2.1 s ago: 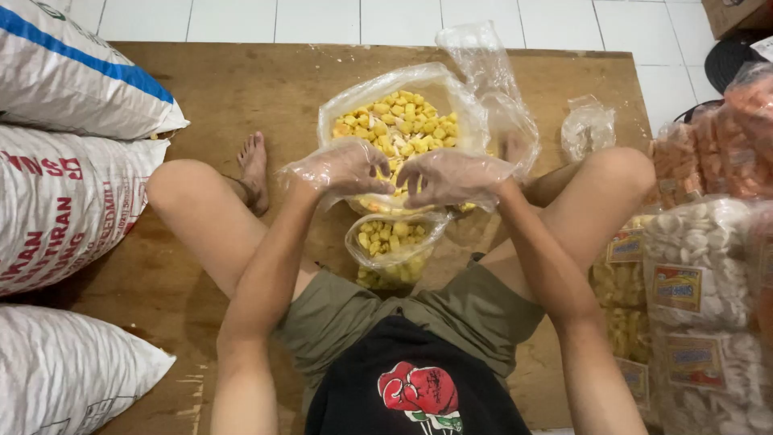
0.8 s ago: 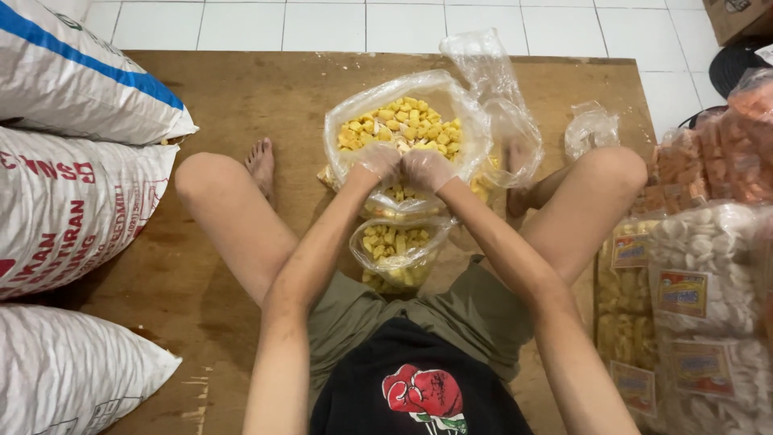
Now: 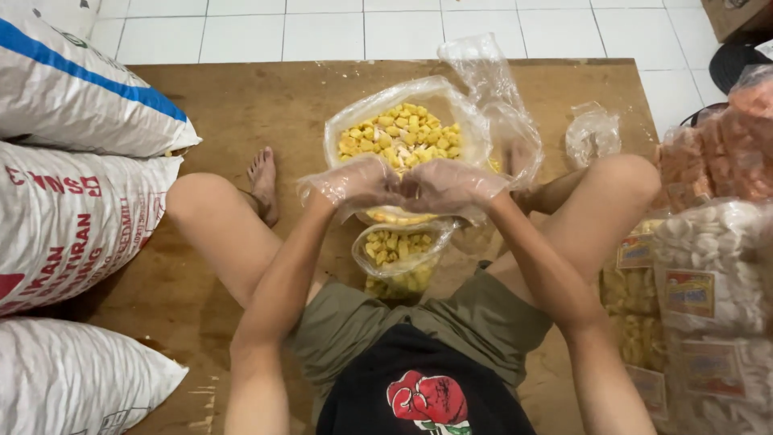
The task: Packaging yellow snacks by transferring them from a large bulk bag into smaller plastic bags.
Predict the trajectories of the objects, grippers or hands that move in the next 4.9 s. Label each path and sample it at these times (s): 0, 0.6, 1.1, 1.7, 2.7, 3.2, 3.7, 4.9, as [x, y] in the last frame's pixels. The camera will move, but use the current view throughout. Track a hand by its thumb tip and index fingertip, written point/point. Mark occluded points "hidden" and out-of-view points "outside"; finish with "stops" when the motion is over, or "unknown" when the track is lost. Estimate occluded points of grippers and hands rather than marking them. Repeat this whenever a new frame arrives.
left hand: [399, 210]/[397, 207] [386, 189]/[383, 174] [386, 166]/[377, 163] [392, 157]/[388, 159] [391, 201]/[376, 199] [387, 184]/[384, 182] [409, 193]/[397, 177] [388, 173]/[388, 173]
right hand: [406, 216]/[405, 211] [421, 185]/[414, 177] [395, 190]/[401, 182] [394, 161]/[405, 161] [414, 202]/[413, 194] [426, 190]/[428, 181] [412, 173]/[410, 169] [400, 174]/[410, 160]

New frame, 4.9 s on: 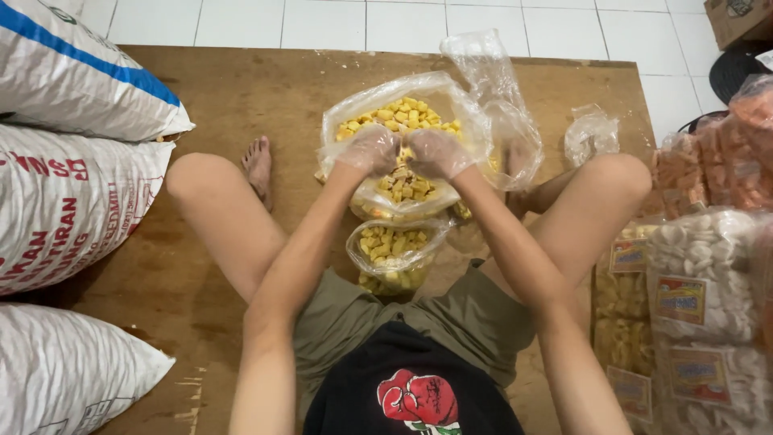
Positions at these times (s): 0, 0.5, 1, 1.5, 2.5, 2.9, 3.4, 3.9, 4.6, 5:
left hand: [390, 167]/[390, 167] [386, 153]/[384, 155] [393, 162]/[387, 162] [403, 244]/[389, 238] [388, 181]/[386, 176] [393, 185]/[394, 177] [402, 193]/[397, 186] [392, 220]/[394, 214] [379, 163]/[376, 166] [379, 165]/[377, 167]
right hand: [402, 169]/[413, 155] [389, 173]/[397, 166] [398, 163]/[400, 157] [405, 242]/[416, 236] [420, 181]/[423, 176] [415, 187]/[412, 178] [412, 204]/[400, 184] [412, 217]/[403, 208] [391, 190]/[395, 181] [394, 187]/[397, 179]

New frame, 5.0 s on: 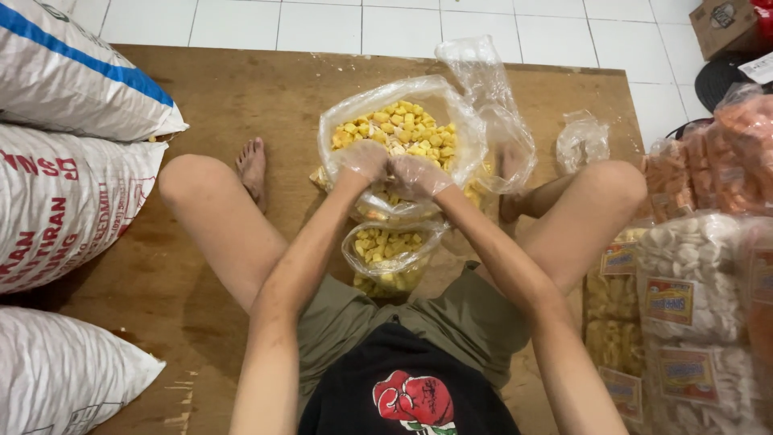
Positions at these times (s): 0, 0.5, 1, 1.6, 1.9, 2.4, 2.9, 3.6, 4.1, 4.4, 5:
left hand: [374, 167]/[371, 169] [393, 157]/[386, 152] [383, 225]/[375, 230] [385, 158]/[385, 165] [382, 186]/[379, 184] [395, 184]/[395, 175] [400, 205]/[387, 215] [396, 215]/[382, 214] [390, 187]/[386, 189] [388, 181]/[388, 183] [392, 177]/[384, 170]
right hand: [388, 190]/[391, 181] [386, 168]/[391, 159] [400, 245]/[404, 231] [423, 192]/[427, 186] [415, 188]/[415, 184] [411, 176]/[407, 173] [398, 217]/[399, 213] [396, 232]/[401, 223] [410, 196]/[412, 190] [404, 192]/[406, 189] [404, 169]/[404, 170]

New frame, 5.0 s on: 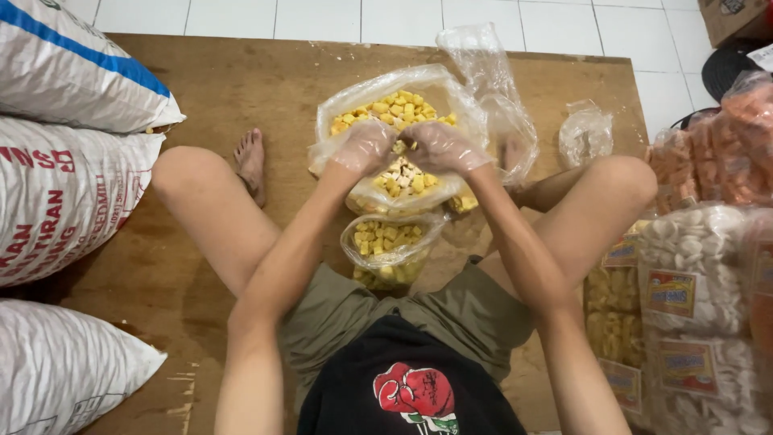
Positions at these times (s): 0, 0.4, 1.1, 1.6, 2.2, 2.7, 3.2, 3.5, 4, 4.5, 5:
handful of yellow snacks: [400, 146] [395, 173] hidden hidden hidden hidden hidden hidden hidden hidden hidden
left hand: [392, 164]/[384, 157] [390, 197]/[377, 184] [376, 181]/[375, 176] [388, 165]/[386, 173] [389, 175]/[387, 176] [395, 174]/[386, 167] [388, 225]/[391, 223] [378, 218]/[387, 201] [381, 190]/[380, 182] [385, 179]/[383, 184] [397, 179]/[390, 175]
right hand: [404, 155]/[404, 156] [401, 188]/[401, 175] [409, 191]/[408, 186] [405, 186]/[398, 178] [387, 183]/[392, 192] [386, 170]/[397, 169] [397, 241]/[409, 227] [393, 233]/[398, 221] [396, 194]/[402, 183] [393, 196]/[398, 190] [388, 183]/[395, 182]

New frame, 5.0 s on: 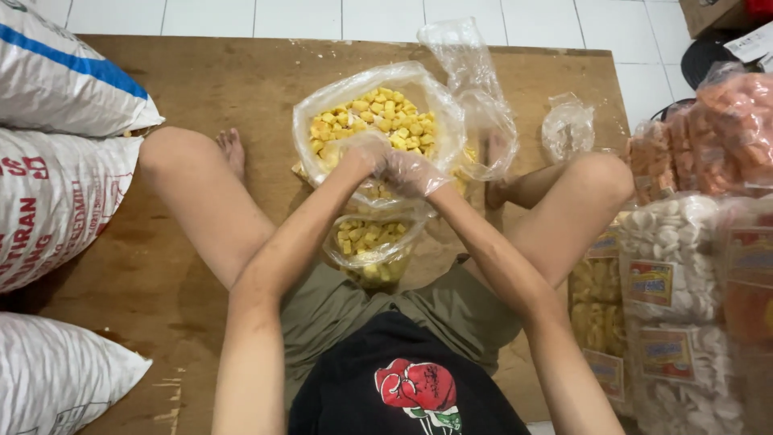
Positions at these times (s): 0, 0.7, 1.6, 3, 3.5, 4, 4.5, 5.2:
left hand: [385, 177]/[378, 173] [373, 192]/[365, 178] [364, 167]/[360, 152] [384, 157]/[374, 156] [384, 182]/[381, 178] [378, 186]/[369, 175] [369, 170]/[361, 150] [381, 159]/[379, 158]
right hand: [376, 181]/[383, 180] [384, 194]/[381, 187] [414, 192]/[405, 176] [383, 162]/[384, 156] [384, 165]/[396, 166] [379, 204]/[391, 197] [395, 172]/[408, 171] [389, 176]/[393, 170]

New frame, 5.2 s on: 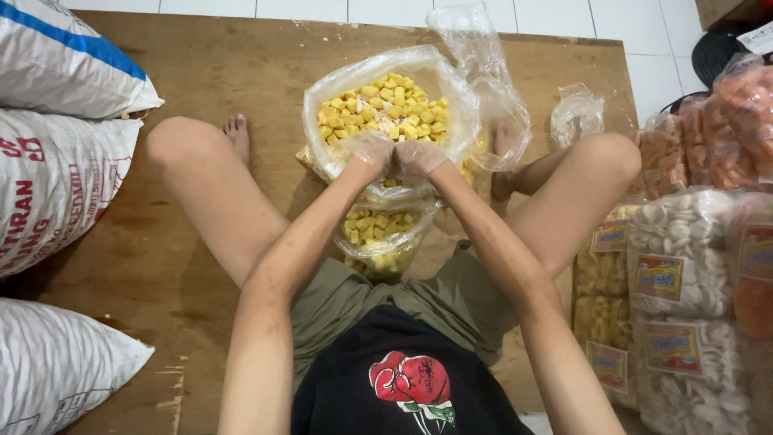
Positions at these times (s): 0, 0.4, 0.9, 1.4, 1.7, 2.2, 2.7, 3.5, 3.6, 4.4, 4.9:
handful of yellow snacks: hidden hidden hidden hidden hidden hidden hidden hidden hidden [379, 137] [376, 214]
left hand: [382, 153]/[380, 152] [371, 147]/[370, 148] [381, 157]/[378, 154] [388, 135]/[387, 121] [367, 206]/[377, 198] [381, 216]/[382, 210] [376, 203]/[373, 198] [374, 167]/[370, 172] [374, 164]/[373, 169] [368, 157]/[370, 150] [366, 174]/[357, 160]
right hand: [390, 171]/[394, 165] [385, 174]/[389, 169] [377, 177]/[383, 167] [372, 133]/[380, 123] [388, 212]/[396, 200] [377, 229]/[386, 217] [378, 205]/[382, 195] [375, 199]/[385, 187] [378, 198]/[387, 188] [377, 158]/[376, 138] [388, 207]/[382, 194]

